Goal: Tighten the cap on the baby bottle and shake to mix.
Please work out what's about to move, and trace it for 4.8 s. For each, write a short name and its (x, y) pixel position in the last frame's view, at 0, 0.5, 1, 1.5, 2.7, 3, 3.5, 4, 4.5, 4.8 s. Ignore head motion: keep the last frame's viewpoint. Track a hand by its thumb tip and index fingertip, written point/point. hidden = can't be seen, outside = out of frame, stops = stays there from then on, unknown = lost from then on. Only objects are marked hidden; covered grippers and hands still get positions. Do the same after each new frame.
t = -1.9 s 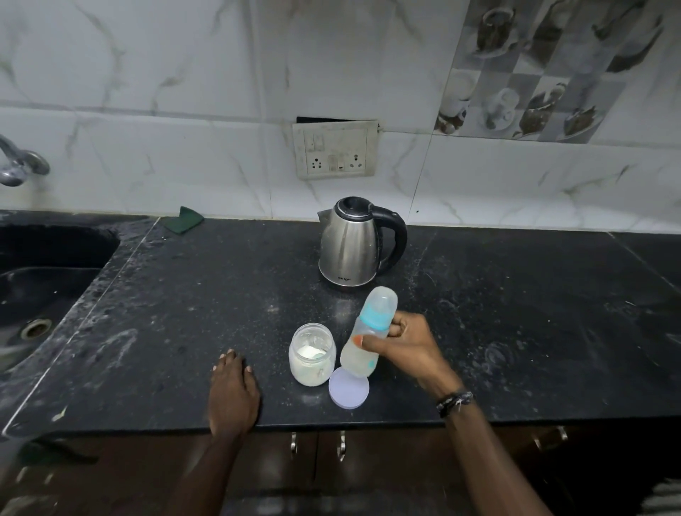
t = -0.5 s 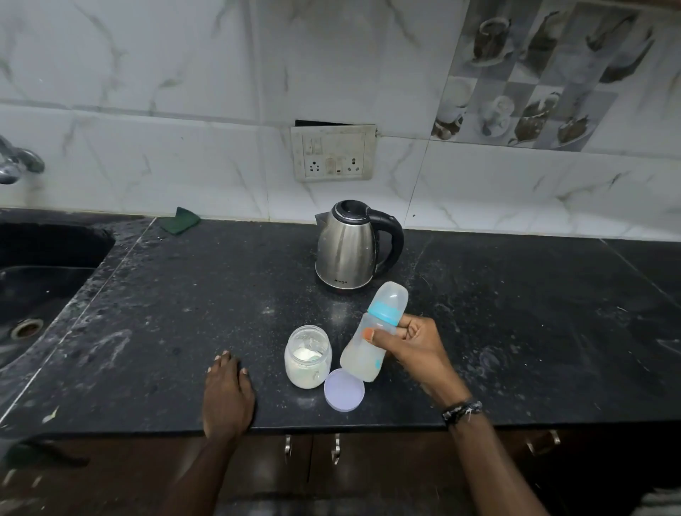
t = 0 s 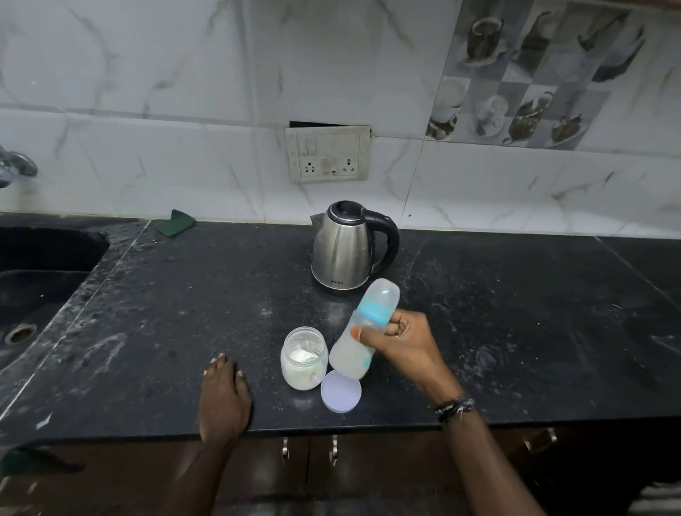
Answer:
baby bottle with blue collar: (365, 330) (371, 329) (369, 334) (365, 333) (366, 338) (370, 338) (372, 341) (375, 345) (391, 327) (385, 327)
right hand: (355, 341)/(361, 325) (361, 340)/(368, 328) (354, 343)/(367, 334) (350, 338)/(362, 332) (353, 345)/(362, 333) (360, 343)/(365, 333) (362, 346)/(366, 335) (368, 347)/(369, 335) (390, 315)/(389, 316) (377, 316)/(380, 315)

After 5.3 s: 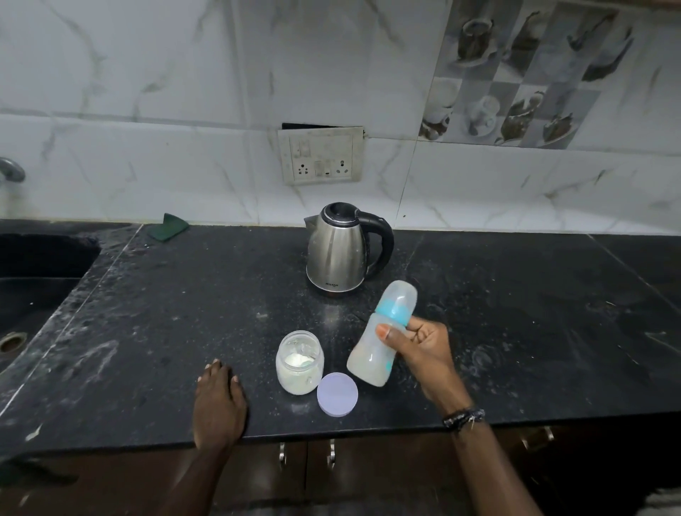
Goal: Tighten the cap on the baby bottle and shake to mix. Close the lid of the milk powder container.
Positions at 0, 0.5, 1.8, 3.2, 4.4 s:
baby bottle with blue collar: (383, 334) (372, 334) (371, 345) (360, 278) (357, 292)
right hand: (382, 326)/(381, 317) (371, 327)/(370, 318) (366, 341)/(370, 330) (347, 286)/(366, 273) (343, 345)/(356, 325)

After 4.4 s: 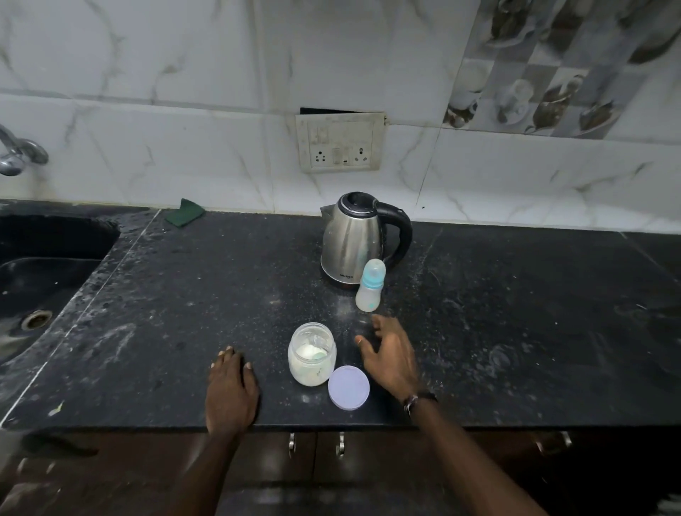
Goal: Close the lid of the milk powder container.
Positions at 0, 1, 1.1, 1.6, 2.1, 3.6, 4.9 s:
round lavender lid: (349, 387) (356, 319) (346, 319) (310, 344) (301, 341) (302, 339) (314, 342)
left hand: (246, 370)/(239, 362) (346, 386)/(283, 327) (347, 384)/(286, 328) (337, 375)/(301, 340) (337, 374)/(304, 345) (338, 373)/(301, 344) (340, 377)/(299, 337)
right hand: (356, 339)/(370, 319) (338, 333)/(360, 296) (328, 332)/(352, 307) (308, 364)/(308, 323) (289, 344)/(308, 325) (288, 340)/(315, 327) (338, 324)/(347, 330)

